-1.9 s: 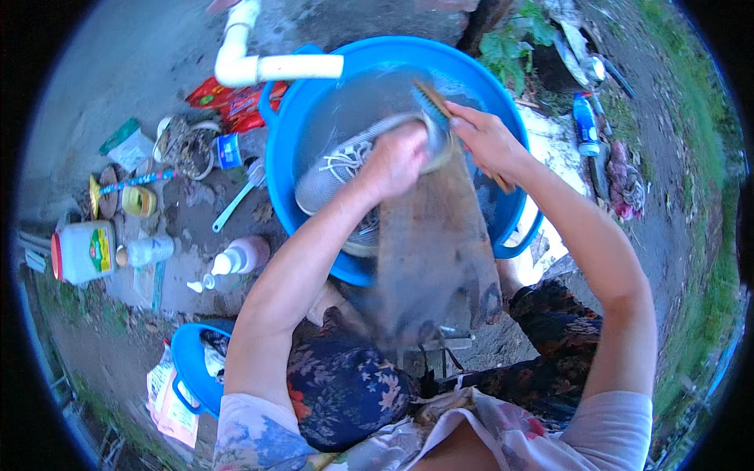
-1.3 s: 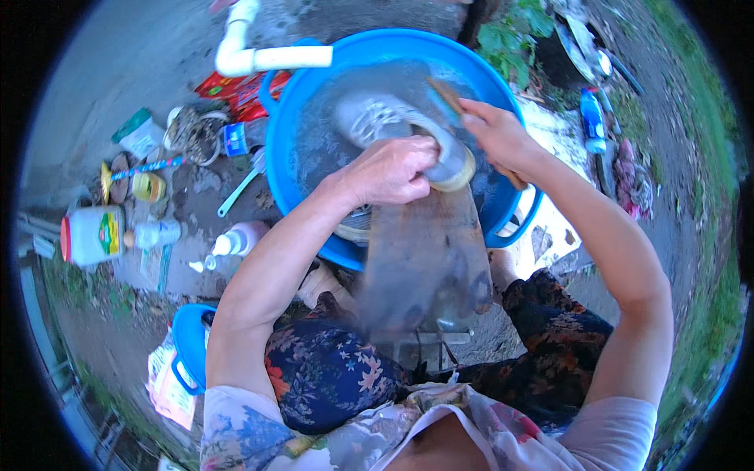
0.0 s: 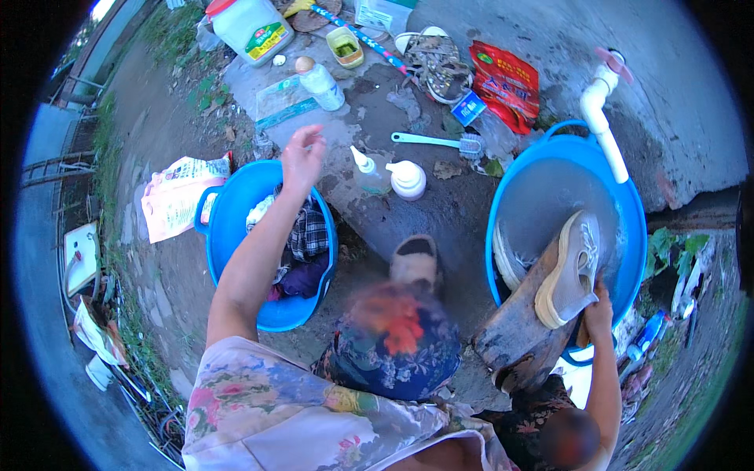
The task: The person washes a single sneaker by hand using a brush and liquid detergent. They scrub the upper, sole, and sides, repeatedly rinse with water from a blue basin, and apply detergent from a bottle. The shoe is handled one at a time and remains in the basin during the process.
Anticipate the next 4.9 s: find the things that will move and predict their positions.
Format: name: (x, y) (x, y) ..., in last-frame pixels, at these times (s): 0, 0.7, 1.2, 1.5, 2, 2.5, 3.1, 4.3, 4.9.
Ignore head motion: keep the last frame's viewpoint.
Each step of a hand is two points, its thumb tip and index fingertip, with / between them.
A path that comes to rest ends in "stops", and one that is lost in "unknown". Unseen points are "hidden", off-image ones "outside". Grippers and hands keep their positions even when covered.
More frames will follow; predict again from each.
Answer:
gray mesh sneaker: (570, 268) (570, 268) (570, 268) (570, 268) (570, 268) (570, 268) (564, 240) (560, 247) (557, 235)
wooden scrub brush: (589, 316) hidden hidden hidden hidden hidden (595, 295) stops
blue detergent bottle: (646, 334) (646, 334) (646, 334) (646, 334) (646, 334) (646, 332) (669, 354) (651, 337) (653, 324)
left hand: (323, 142)/(318, 129) (284, 77)/(285, 56) (319, 64)/(319, 39) (491, 141)/(516, 131) (534, 208)/(537, 207) (584, 238)/(579, 235) (558, 226)/(564, 222) (582, 252)/(582, 254) (569, 226)/(577, 227)
right hand: (589, 297)/(601, 282) (593, 298)/(601, 287) (639, 349)/(648, 343) (646, 388)/(645, 398) (638, 343)/(645, 345) (634, 338)/(639, 346) (640, 373)/(654, 357) (656, 338)/(668, 304) (659, 326)/(670, 294)

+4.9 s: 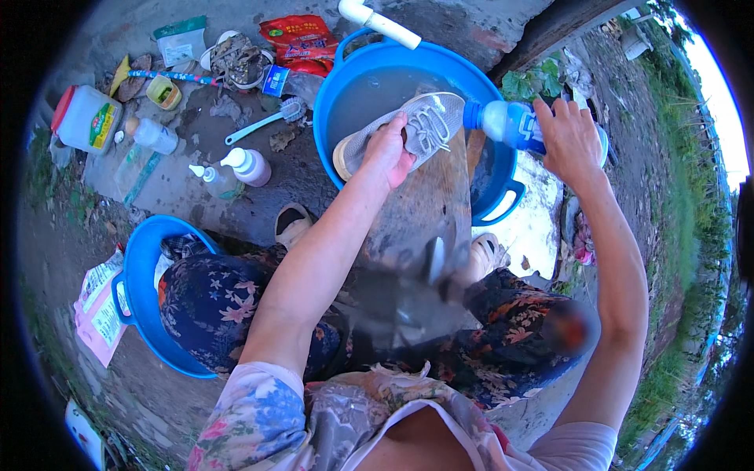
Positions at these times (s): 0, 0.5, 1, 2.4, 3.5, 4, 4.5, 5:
gray mesh sneaker: (403, 130) (400, 134) (410, 140) (393, 131) (401, 128) (400, 151) (414, 165) (391, 132)
blue detergent bottle: (530, 130) (527, 135) (503, 150) (499, 124) (564, 208) (552, 230) stops
left hand: (401, 112)/(413, 110) (411, 116)/(420, 118) (439, 155)/(433, 146) (432, 159)/(428, 125) (393, 122)/(392, 114) (417, 129)/(414, 136) (420, 130)/(428, 135) (401, 113)/(410, 109)
right hand: (554, 142)/(542, 107) (549, 152)/(539, 118) (533, 166)/(515, 123) (528, 144)/(517, 109) (533, 216)/(550, 207) (545, 252)/(547, 244) (459, 158)/(469, 158) (472, 132)/(486, 127)

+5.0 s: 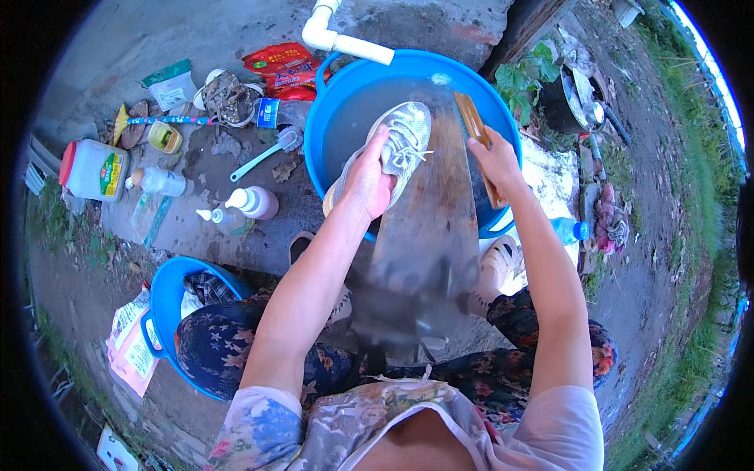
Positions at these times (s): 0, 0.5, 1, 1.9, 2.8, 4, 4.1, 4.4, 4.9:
gray mesh sneaker: (386, 153) (377, 163) (377, 161) (375, 169) (387, 173) (384, 165) (381, 165) (383, 167) (391, 166)
wooden scrub brush: (481, 147) (439, 157) (419, 141) (430, 145) (459, 135) (419, 160) (420, 154) (447, 142) (406, 173)
left hand: (390, 134)/(401, 127) (404, 173)/(409, 176) (378, 139)/(392, 138) (407, 167)/(407, 170) (416, 182)/(409, 171) (414, 170)/(413, 166) (412, 172)/(413, 167) (408, 171)/(412, 169) (425, 181)/(417, 178)
right hand: (471, 139)/(485, 130) (432, 173)/(446, 141) (418, 154)/(432, 128) (434, 169)/(446, 130) (456, 165)/(465, 122) (438, 171)/(451, 135) (441, 170)/(454, 134) (455, 164)/(470, 128) (444, 177)/(431, 134)

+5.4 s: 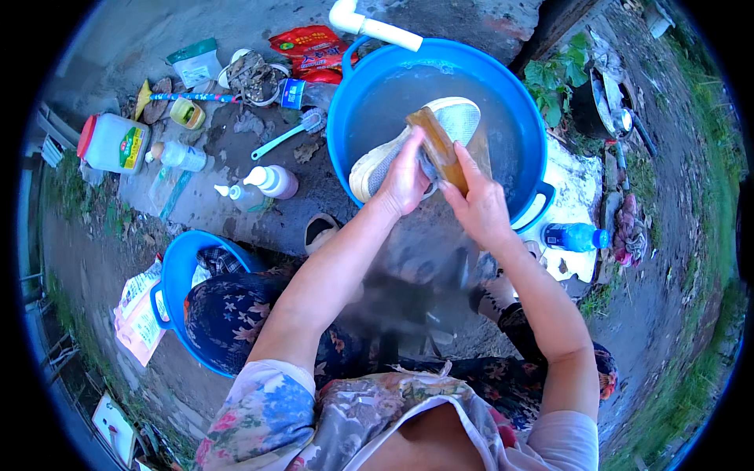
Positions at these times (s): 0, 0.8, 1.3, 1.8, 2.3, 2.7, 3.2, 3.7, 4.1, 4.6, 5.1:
gray mesh sneaker: (410, 147) (404, 141) (405, 138) (403, 137) (401, 137) (406, 141) (402, 139) (446, 154) (435, 176) (427, 171) (421, 162)
wooden scrub brush: (445, 159) (443, 132) (441, 158) (432, 144) (441, 146) (462, 119) (433, 145) (523, 139) (501, 168) (479, 206) (496, 256)
left hand: (416, 133)/(440, 135) (390, 120)/(421, 121) (389, 120)/(424, 121) (378, 119)/(415, 116) (384, 125)/(422, 122) (387, 118)/(426, 116) (382, 121)/(422, 120) (438, 119)/(448, 121) (427, 134)/(434, 137) (417, 129)/(426, 132) (426, 144)/(429, 133)
right hand: (454, 171)/(466, 132) (442, 158)/(458, 126) (447, 176)/(461, 139) (430, 173)/(447, 136) (445, 160)/(462, 125) (448, 146)/(466, 115) (437, 160)/(450, 125) (513, 140)/(529, 117) (488, 184)/(502, 159) (479, 196)/(487, 180) (502, 238)/(488, 248)

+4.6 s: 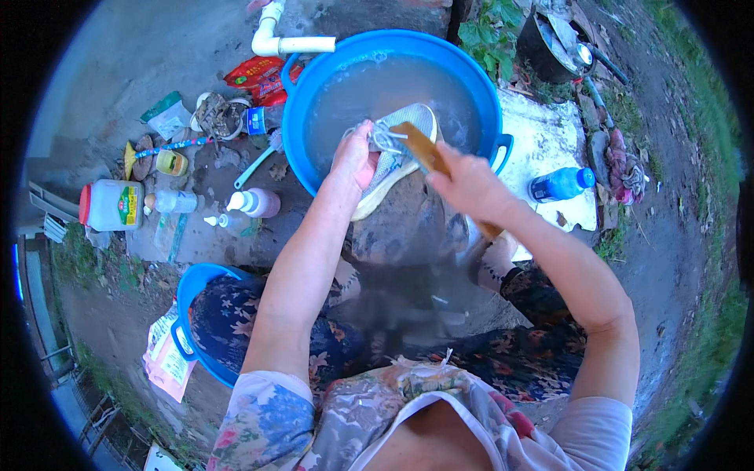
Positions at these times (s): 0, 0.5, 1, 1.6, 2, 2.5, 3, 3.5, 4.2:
gray mesh sneaker: (391, 155) (382, 148) (375, 152) (380, 154) (387, 147) (394, 142) (390, 140) (377, 153) (364, 157)
wooden scrub brush: (443, 174) (472, 219) (533, 221) (520, 208) stops
blue detergent bottle: (561, 184) (561, 184) (561, 184) (566, 182) (577, 111) (484, 55) (483, 72) (448, 111) (426, 132)
left hand: (371, 119)/(382, 119) (381, 131)/(383, 120) (386, 139)/(387, 128) (384, 140)/(384, 127) (380, 129)/(384, 115) (378, 127)/(387, 112) (374, 118)/(384, 106) (365, 96)/(401, 99) (355, 148)/(366, 145)
right hand: (439, 165)/(447, 148) (472, 200)/(463, 213) (535, 213)/(528, 223) (544, 187)/(567, 180) (571, 145)/(584, 103) (526, 55)/(492, 23) (523, 71)/(488, 40) (492, 106)/(459, 78) (467, 123)/(434, 94)

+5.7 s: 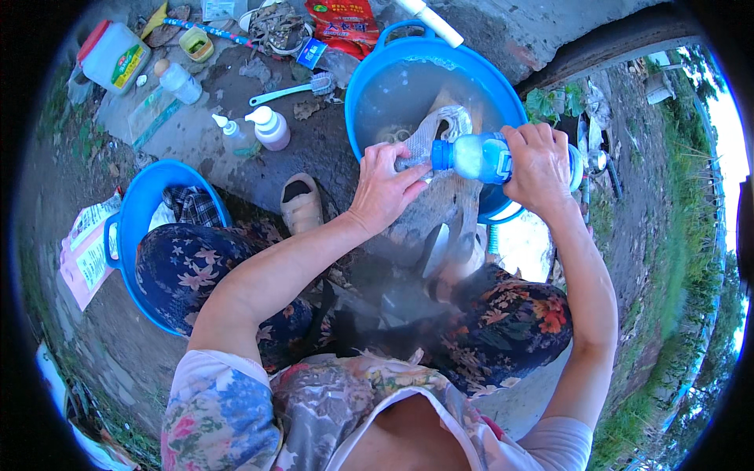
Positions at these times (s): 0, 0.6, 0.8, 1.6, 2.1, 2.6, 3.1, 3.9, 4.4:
gray mesh sneaker: (426, 144) (446, 145) (429, 146) (395, 106) (178, 92) (208, 116) (221, 128) (282, 21) (426, 166)
wooden scrub brush: (494, 245) (494, 245) (494, 245) (493, 251) hidden hidden hidden (638, 199) (499, 176)
blue detergent bottle: (504, 160) (569, 209) (550, 232) (541, 250) stops
left hand: (418, 187)/(426, 168) (447, 158)/(450, 139) (435, 154)/(424, 135) (407, 95)/(404, 79) (187, 78)/(181, 64) (217, 117)/(211, 109) (211, 121)/(213, 130) (268, 11)/outside (427, 140)/(430, 141)
right hand: (520, 168)/(507, 132) (545, 216)/(561, 204) (531, 228)/(545, 228) (495, 265)/(503, 261) (508, 285)/(515, 280) (530, 294)/(535, 292) (537, 296)/(542, 295) (614, 205)/(609, 200) (486, 178)/(492, 175)

